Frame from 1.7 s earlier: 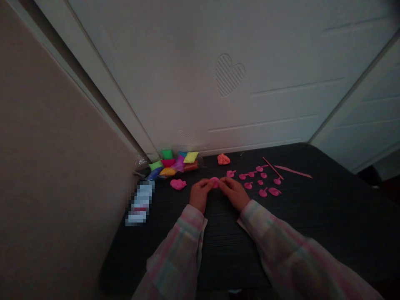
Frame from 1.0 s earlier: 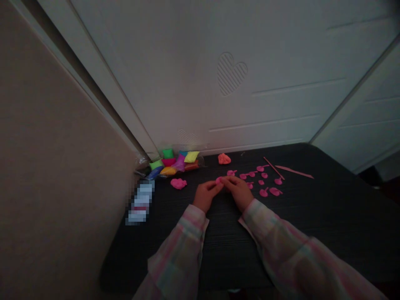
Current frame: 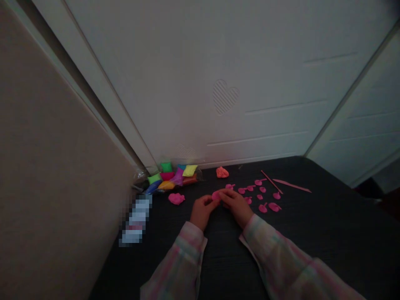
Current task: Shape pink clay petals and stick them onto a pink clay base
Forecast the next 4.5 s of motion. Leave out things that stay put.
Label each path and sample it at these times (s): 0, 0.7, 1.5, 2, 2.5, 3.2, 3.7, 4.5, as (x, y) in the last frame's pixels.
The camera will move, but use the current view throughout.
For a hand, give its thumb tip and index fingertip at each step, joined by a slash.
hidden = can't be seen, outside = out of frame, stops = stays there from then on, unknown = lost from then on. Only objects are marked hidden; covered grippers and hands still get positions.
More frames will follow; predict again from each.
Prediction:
left hand: (220, 200)/(220, 201) (211, 194)/(212, 193) (213, 195)/(212, 194) (217, 197)/(218, 198) (220, 199)/(220, 199) (222, 202)/(222, 202) (223, 203)/(223, 204) (219, 199)/(219, 198)
right hand: (219, 193)/(216, 194) (216, 197)/(216, 199) (217, 197)/(217, 200) (218, 195)/(219, 198) (219, 195)/(218, 197) (224, 189)/(220, 197) stops

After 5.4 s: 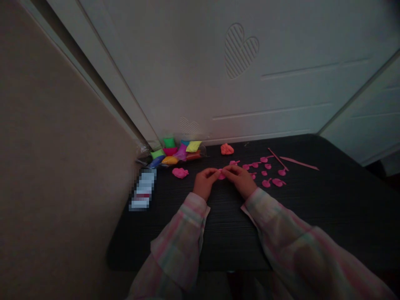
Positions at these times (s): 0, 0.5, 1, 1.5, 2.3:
left hand: (221, 172)/(222, 173) (218, 171)/(219, 171) (218, 172)/(217, 170) (221, 172)/(221, 172) (219, 172)/(215, 167)

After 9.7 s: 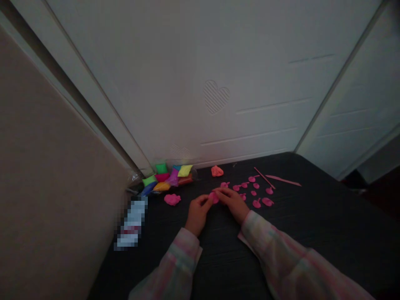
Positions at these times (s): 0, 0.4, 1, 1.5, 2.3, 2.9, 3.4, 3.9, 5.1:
left hand: (214, 198)/(216, 200) (212, 197)/(215, 200) (209, 196)/(209, 194) (207, 197)/(208, 195) (210, 199)/(209, 194) (210, 199)/(208, 195) (210, 199)/(208, 190) (212, 199)/(211, 191) (212, 199)/(211, 194)

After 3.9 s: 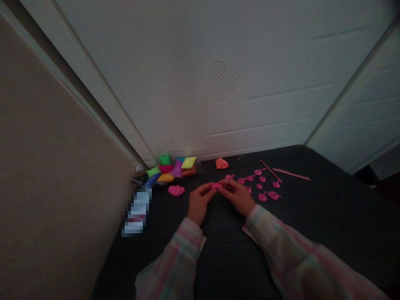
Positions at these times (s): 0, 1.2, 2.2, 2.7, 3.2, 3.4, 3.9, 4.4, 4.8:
flat pink clay petal: (216, 186) (217, 187) (216, 184) (214, 179) stops
left hand: (215, 190)/(214, 183) (216, 191)/(215, 186) (214, 187)/(212, 184) (214, 181)/(211, 179) stops
right hand: (219, 190)/(217, 185) (219, 190)/(219, 186) (217, 186)/(218, 185) (217, 180)/(216, 178) stops

